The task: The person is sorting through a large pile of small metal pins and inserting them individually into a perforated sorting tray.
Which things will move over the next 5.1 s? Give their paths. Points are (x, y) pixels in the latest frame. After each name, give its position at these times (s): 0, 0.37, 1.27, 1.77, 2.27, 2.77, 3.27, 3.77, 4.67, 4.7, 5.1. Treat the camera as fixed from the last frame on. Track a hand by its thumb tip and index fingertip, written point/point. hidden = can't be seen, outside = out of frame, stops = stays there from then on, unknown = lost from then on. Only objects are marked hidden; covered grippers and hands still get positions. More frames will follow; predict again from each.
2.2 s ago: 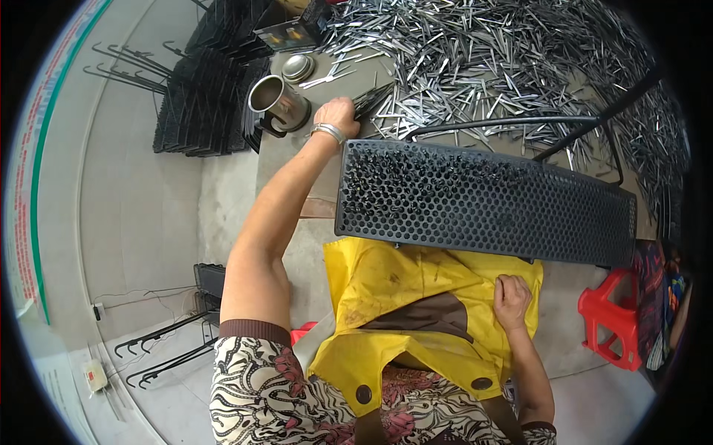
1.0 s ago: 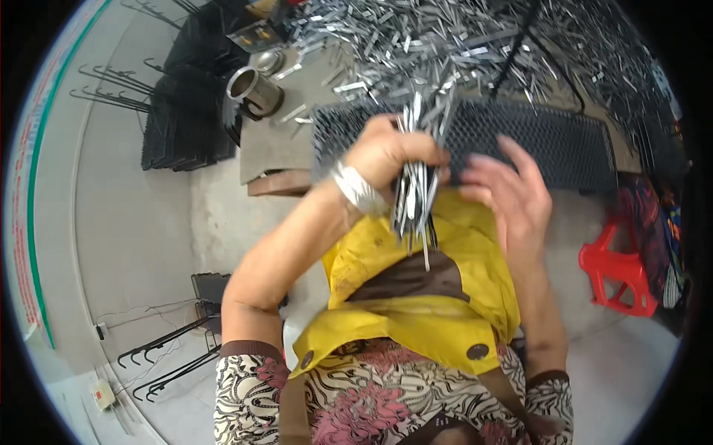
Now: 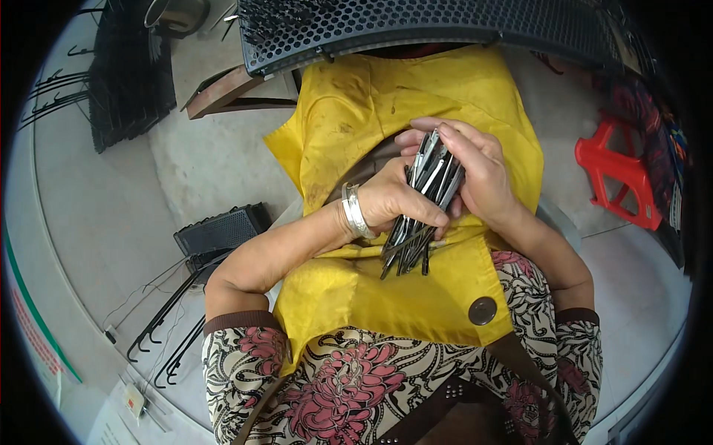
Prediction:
bundle of metal pins: (423, 200) (397, 158) (343, 120) (348, 133) (342, 155) (336, 147) (338, 148) (334, 148) (334, 144) (335, 144) (339, 148)
metal pin: hidden hidden hidden (415, 131) (340, 16) (261, 35) hidden hidden hidden hidden hidden
left hand: (446, 222)/(456, 196) (422, 155)/(426, 141) (358, 100)/(346, 89) (368, 124)/(363, 112) (369, 156)/(358, 134) (358, 141)/(348, 128) (361, 144)/(352, 129) (359, 148)/(348, 129) (357, 145)/(349, 122) (358, 145)/(349, 122) (363, 157)/(359, 129)
right hand: (448, 126)/(418, 125) (474, 93)/(440, 94) (407, 159)/(393, 140) (437, 113)/(435, 109) outside (261, 16)/(261, 13) (261, 35)/(264, 32) (307, 75)/(312, 64) (287, 34)/(291, 30) (286, 36)/(290, 29) (305, 87)/(309, 77)

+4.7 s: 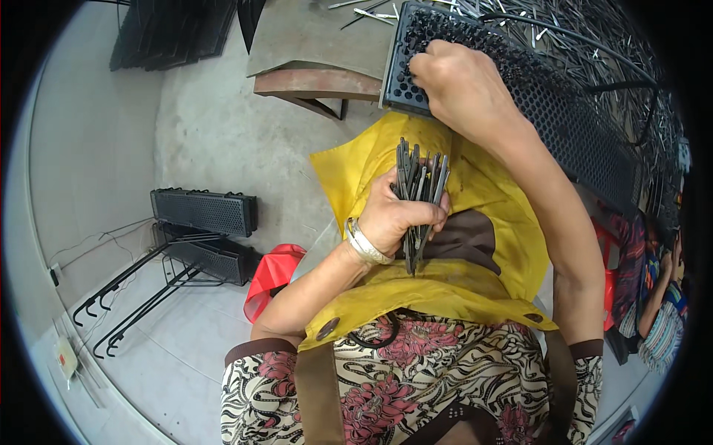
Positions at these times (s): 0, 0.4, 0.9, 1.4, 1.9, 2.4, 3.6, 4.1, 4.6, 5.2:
bundle of metal pins: (419, 202) (424, 209) (426, 210) (426, 208) (427, 208) (427, 208) (428, 206) (428, 208) (429, 211) (432, 215)
few metal pins: hidden hidden (447, 166) (454, 76) (431, 77) hidden hidden hidden hidden hidden
left hand: (442, 215)/(439, 188) (444, 228)/(447, 200) (445, 228)/(450, 188) (446, 224)/(449, 178) (447, 225)/(451, 177) (447, 224)/(450, 175) (449, 225)/(452, 175) (447, 228)/(452, 180) (447, 230)/(454, 185) (448, 230)/(458, 195)
right hand: (421, 74)/(429, 72) (429, 143)/(430, 132) (468, 135)/(467, 142) (484, 63)/(484, 60) (449, 71)/(455, 67) (435, 79)/(441, 70) (440, 62)/(441, 59) (422, 75)/(424, 71) (433, 105)/(442, 93) (462, 152)/(460, 151)

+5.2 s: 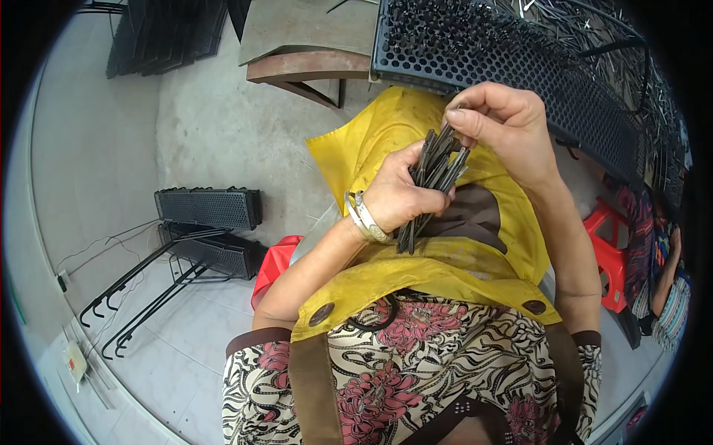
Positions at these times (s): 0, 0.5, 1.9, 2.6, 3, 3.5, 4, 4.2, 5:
bundle of metal pins: (429, 187) (430, 190) (409, 170) stops
metal pin: hidden hidden hidden (454, 151) (449, 166) (479, 66) (431, 49) hidden hidden
left hand: (447, 201)/(455, 165) (449, 207)/(463, 169) (437, 171)/(420, 136) (431, 165)/(414, 135) (427, 163)/(411, 131) (427, 162)/(411, 139) (425, 163)/(408, 137) (424, 160)/(407, 134) (430, 167)/(414, 141)
right hand: (452, 117)/(450, 117) (484, 111)/(479, 113) (471, 130)/(465, 124) (477, 137)/(471, 131) (476, 162)/(475, 154) (501, 65)/(499, 61) (447, 42)/(451, 37) (436, 51)/(440, 36) (472, 123)/(467, 107)

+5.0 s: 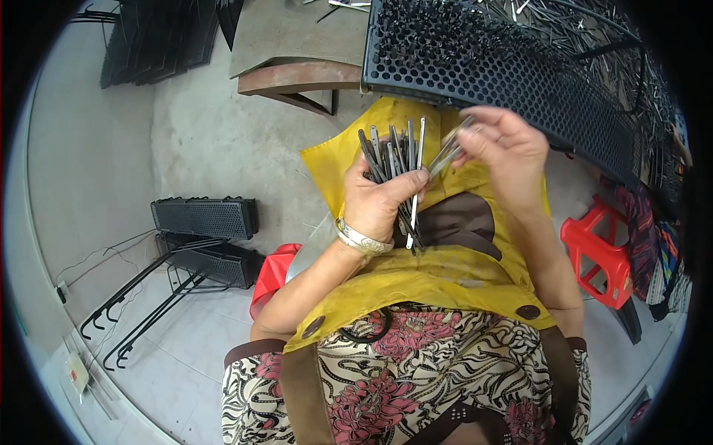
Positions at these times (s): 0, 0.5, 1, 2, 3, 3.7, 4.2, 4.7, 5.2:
bundle of metal pins: (397, 178) (398, 181) (400, 182) (406, 179) (402, 184) (403, 182) (409, 186) (419, 198) (440, 205)
few metal pins: (449, 148) (455, 57) (448, 57) hidden hidden hidden hidden hidden hidden
metal pin: hidden hidden hidden hidden hidden hidden (435, 195) (460, 127) (384, 46)
left hand: (423, 176)/(407, 150) (426, 177)/(410, 161) (426, 177)/(411, 158) (431, 177)/(417, 154) (430, 175)/(421, 153) (424, 173)/(416, 152) (436, 183)/(422, 155) (443, 198)/(437, 170) (459, 218)/(458, 195)
right hand: (465, 131)/(460, 114) (470, 56)/(474, 39) (467, 56)/(464, 40) (456, 61)/(457, 52) (485, 134)/(482, 126) (450, 210)/(443, 197) (440, 168)/(438, 157) (483, 103)/(483, 89) (395, 36)/(397, 25)

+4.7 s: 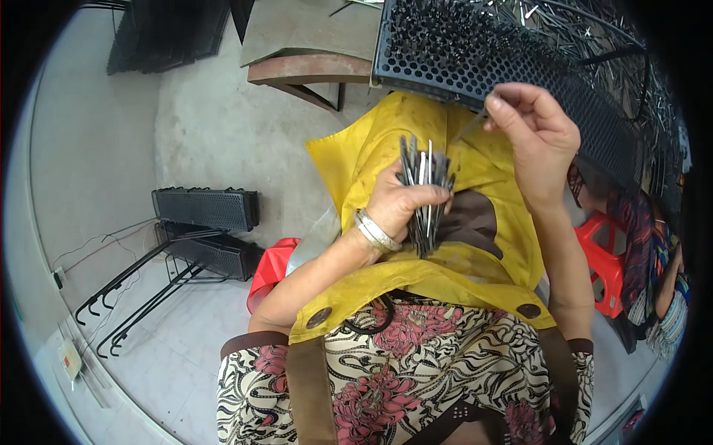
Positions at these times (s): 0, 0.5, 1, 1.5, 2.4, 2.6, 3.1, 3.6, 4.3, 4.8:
bundle of metal pins: (424, 195) (444, 202) (416, 178) (407, 175) (411, 177) (406, 176) (407, 177) (405, 179) (403, 176) (410, 180)
metal pin: (469, 126) (399, 43) hidden hidden hidden hidden hidden hidden hidden hidden
metal pin: hidden hidden hidden hidden hidden hidden (443, 158) (441, 155) (467, 110) (432, 59)
left hand: (448, 196)/(443, 168) (463, 216)/(462, 194) (442, 176)/(431, 152) (435, 167)/(419, 140) (438, 166)/(423, 152) (435, 166)/(420, 148) (435, 169)/(427, 159) (433, 169)/(421, 157) (430, 165)/(421, 155) (437, 170)/(422, 159)
right hand: (492, 104)/(493, 90) (410, 33)/(412, 22) (433, 77)/(434, 65) (466, 105)/(465, 95) (432, 71)/(427, 62) (432, 131)/(437, 118) (448, 145)/(445, 136) (451, 147)/(450, 138) (489, 101)/(487, 90) (446, 52)/(445, 40)

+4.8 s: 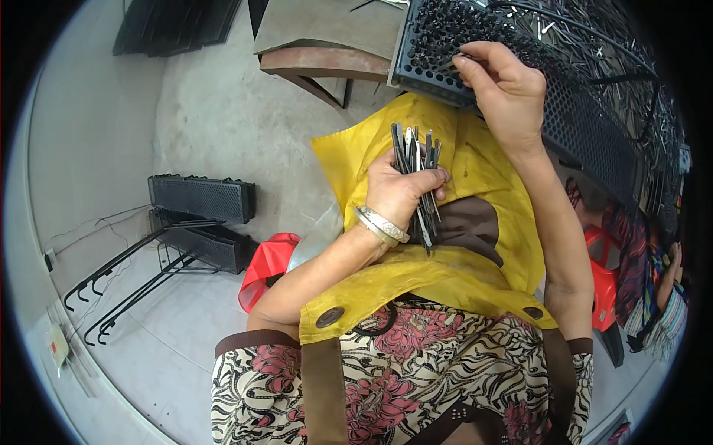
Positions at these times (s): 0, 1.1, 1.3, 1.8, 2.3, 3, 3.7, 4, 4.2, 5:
metal pin: hidden hidden hidden (467, 172) (448, 181) (471, 165) hidden hidden hidden hidden
left hand: (445, 173)/(431, 161) (443, 175)/(432, 162) (445, 176)/(432, 162) (456, 188)/(453, 175) (443, 174)/(443, 169) (443, 179)/(437, 167) (441, 175)/(436, 167) (441, 175)/(436, 167) (441, 177)/(436, 167) (450, 182)/(446, 171)
right hand: (463, 58)/(464, 47) (448, 58)/(447, 52) (461, 69)/(463, 59) (473, 165)/(469, 158) (449, 220)/(450, 207) (483, 150)/(482, 140) (469, 75)/(466, 62) (464, 67)/(461, 59) (466, 75)/(456, 65) (451, 165)/(450, 157)

